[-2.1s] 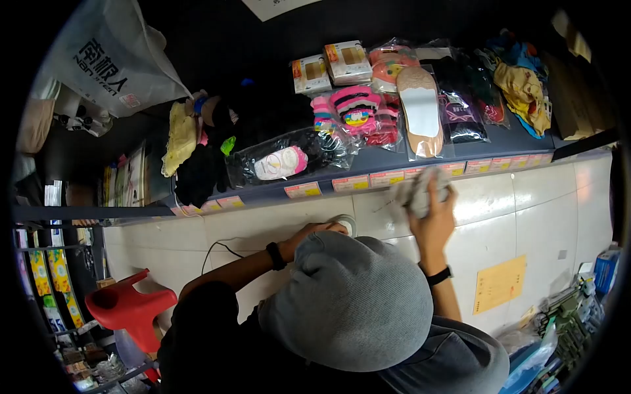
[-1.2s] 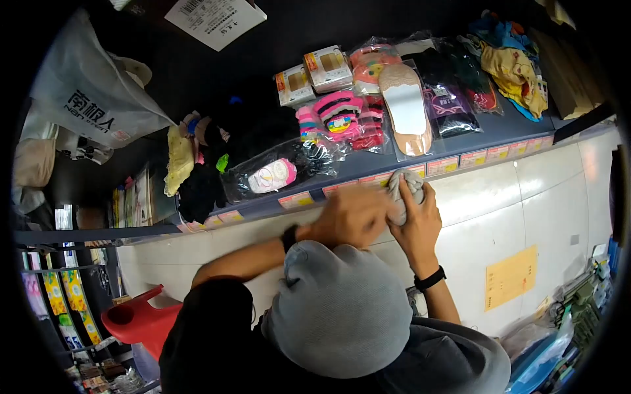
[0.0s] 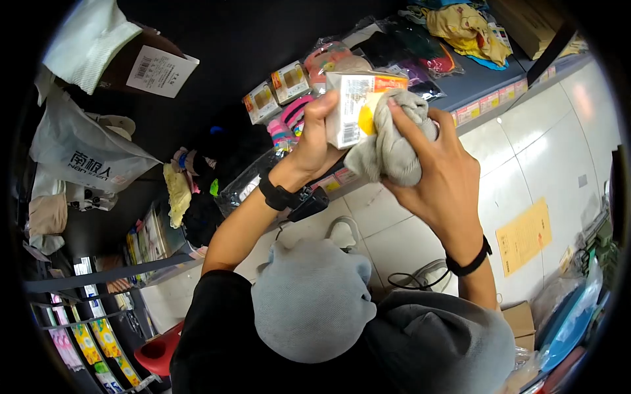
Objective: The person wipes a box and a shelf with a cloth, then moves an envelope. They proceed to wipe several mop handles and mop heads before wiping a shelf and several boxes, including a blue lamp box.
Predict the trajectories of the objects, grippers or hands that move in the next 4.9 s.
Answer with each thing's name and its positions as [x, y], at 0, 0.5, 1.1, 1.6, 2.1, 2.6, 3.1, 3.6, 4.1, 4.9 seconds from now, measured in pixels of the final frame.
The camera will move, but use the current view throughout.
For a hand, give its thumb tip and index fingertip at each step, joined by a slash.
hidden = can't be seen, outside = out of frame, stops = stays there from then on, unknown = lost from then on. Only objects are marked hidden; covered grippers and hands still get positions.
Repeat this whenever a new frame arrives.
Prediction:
gray cloth: [394, 140] [403, 155] [440, 156] [472, 170] [473, 178] [452, 160] [413, 161] [383, 186] [381, 206] [231, 253]
small white and orange product box: [363, 106] [365, 114] [351, 115] [258, 67] [296, 71] [294, 72] [293, 78] [293, 78] hidden hidden
left hand: [331, 81]/[375, 77] [320, 86]/[373, 82] [296, 87]/[369, 82] [273, 84]/[254, 46] [293, 81]/[288, 63] [288, 93]/[285, 72] [327, 237]/[331, 231] [382, 239]/[379, 204] [375, 229]/[378, 216] [239, 269]/[232, 250]
right hand: [393, 177]/[390, 108] [401, 189]/[402, 124] [433, 186]/[447, 122] [466, 185]/[485, 135] [467, 192]/[487, 149] [444, 176]/[466, 133] [412, 176]/[422, 136] [381, 202]/[381, 159] [407, 229]/[397, 192] [467, 165]/[462, 141]

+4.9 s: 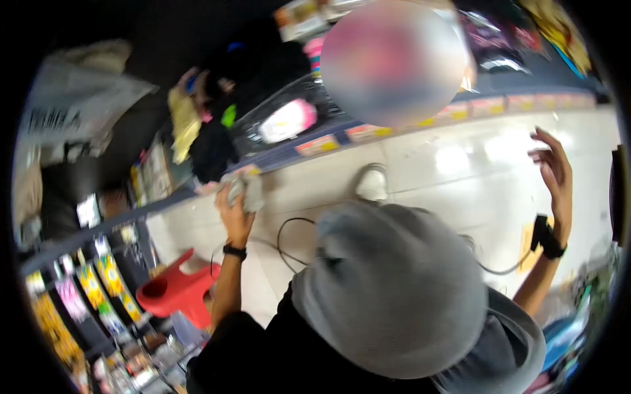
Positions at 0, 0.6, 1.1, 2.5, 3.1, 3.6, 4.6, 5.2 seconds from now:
gray cloth: [244, 191] [455, 178] [469, 184] [556, 201] [603, 256] hidden hidden hidden
yellow paper envelope: [529, 246] [529, 246] [529, 246] [555, 244] [552, 252] stops
left hand: [251, 209]/[245, 188] [431, 198]/[463, 182] [449, 207]/[478, 179] [542, 203]/[568, 197] [585, 289]/[609, 244] unknown
right hand: [542, 162]/[538, 131] [519, 196]/[520, 164] [538, 200]/[541, 199] [542, 256]/[543, 264] [495, 392]/[499, 388] unknown

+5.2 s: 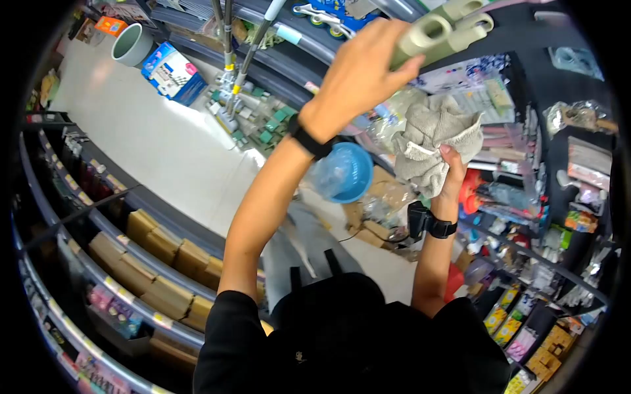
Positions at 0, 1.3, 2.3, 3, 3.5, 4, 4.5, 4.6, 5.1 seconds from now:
gray cloth: [436, 141] [334, 147] hidden [283, 146] [360, 68] [302, 122] [292, 138] [294, 139] [272, 155]
green mop with steel handle: hidden [236, 190] hidden [295, 111] [295, 110] [273, 123] [270, 142] [272, 143] [263, 152]
left hand: [420, 62]/[407, 30] [278, 301]/[269, 242] unknown
right hand: [447, 145]/[449, 124] [262, 184]/[271, 157] unknown

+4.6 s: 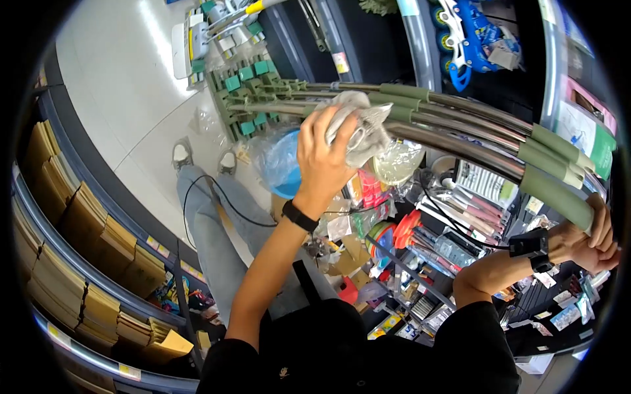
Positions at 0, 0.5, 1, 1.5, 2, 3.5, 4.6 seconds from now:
gray cloth: [361, 126] [295, 124] [345, 121] [252, 114] [242, 110] [232, 123] [188, 193]
green mop with steel handle: [350, 118] [315, 121] [338, 118] [318, 126] [299, 129] [279, 134] [344, 103]
left hand: [363, 143]/[353, 113] [317, 151]/[299, 114] [347, 144]/[338, 115] [266, 133]/[252, 103] [245, 126]/[245, 100] [215, 114]/[224, 111] [194, 196]/[177, 183]

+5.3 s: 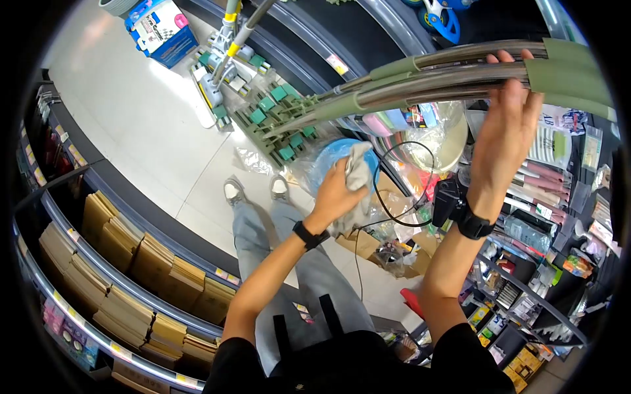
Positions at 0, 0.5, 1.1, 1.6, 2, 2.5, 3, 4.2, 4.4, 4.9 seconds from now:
gray cloth: [357, 175] [357, 158] [332, 165] [290, 213] [261, 247] [219, 273] [219, 271] [535, 190] hidden [566, 208]
green mop with steel handle: [340, 106] [331, 110] [327, 112] [302, 139] [171, 257] [155, 268] stops
green mop with steel handle: [383, 100] [383, 100] [383, 100] [383, 100] [383, 100] [383, 100] [383, 100] [398, 127] [348, 139] [340, 161]
left hand: [364, 186]/[350, 158] [366, 171]/[342, 140] [343, 184]/[320, 153] [368, 229]/[359, 176] [269, 269]/[240, 252] [232, 291]/[210, 283] [226, 275]/[206, 263] [495, 258]/[560, 132] unknown
right hand: [527, 84]/[514, 50] [514, 97]/[518, 62] [510, 88]/[519, 60] [319, 288]/[351, 255] [133, 362]/[119, 359] [125, 340]/[116, 339] [160, 275]/[147, 259] unknown

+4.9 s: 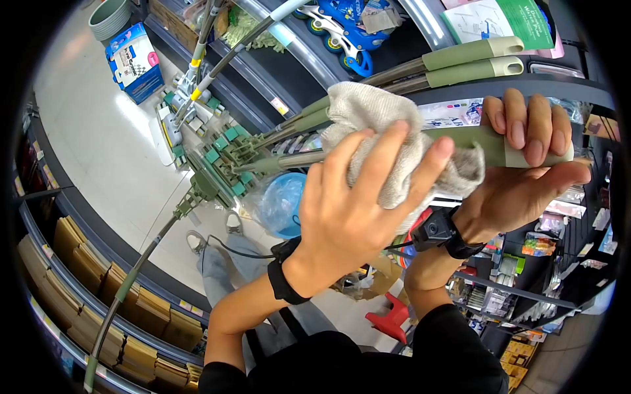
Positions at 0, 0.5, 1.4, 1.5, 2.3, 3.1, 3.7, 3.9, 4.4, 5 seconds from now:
gray cloth: [399, 148] [369, 143] [374, 148] [376, 145] [393, 172] [299, 166] [269, 193] [294, 234] [334, 233] [266, 187]
green mop with steel handle: [268, 165] [303, 128] hidden [425, 11] [312, 143] [203, 164] [205, 169] [253, 179] [211, 195] [188, 204]
left hand: [400, 188]/[439, 140] [376, 169]/[411, 126] [372, 185]/[386, 123] [374, 188]/[387, 124] [408, 200]/[441, 181] [315, 184]/[313, 153] [283, 204]/[264, 178] [277, 211]/[279, 205] [282, 232]/[297, 214] [278, 210]/[264, 175]
right hand: [591, 193]/[555, 150] [584, 163]/[550, 132] [568, 150]/[532, 131] [566, 151]/[531, 134] [573, 201]/[540, 177] [562, 183]/[537, 176] [555, 228]/[528, 237] [568, 245]/[524, 251] [560, 281]/[523, 284] [558, 273]/[524, 279]

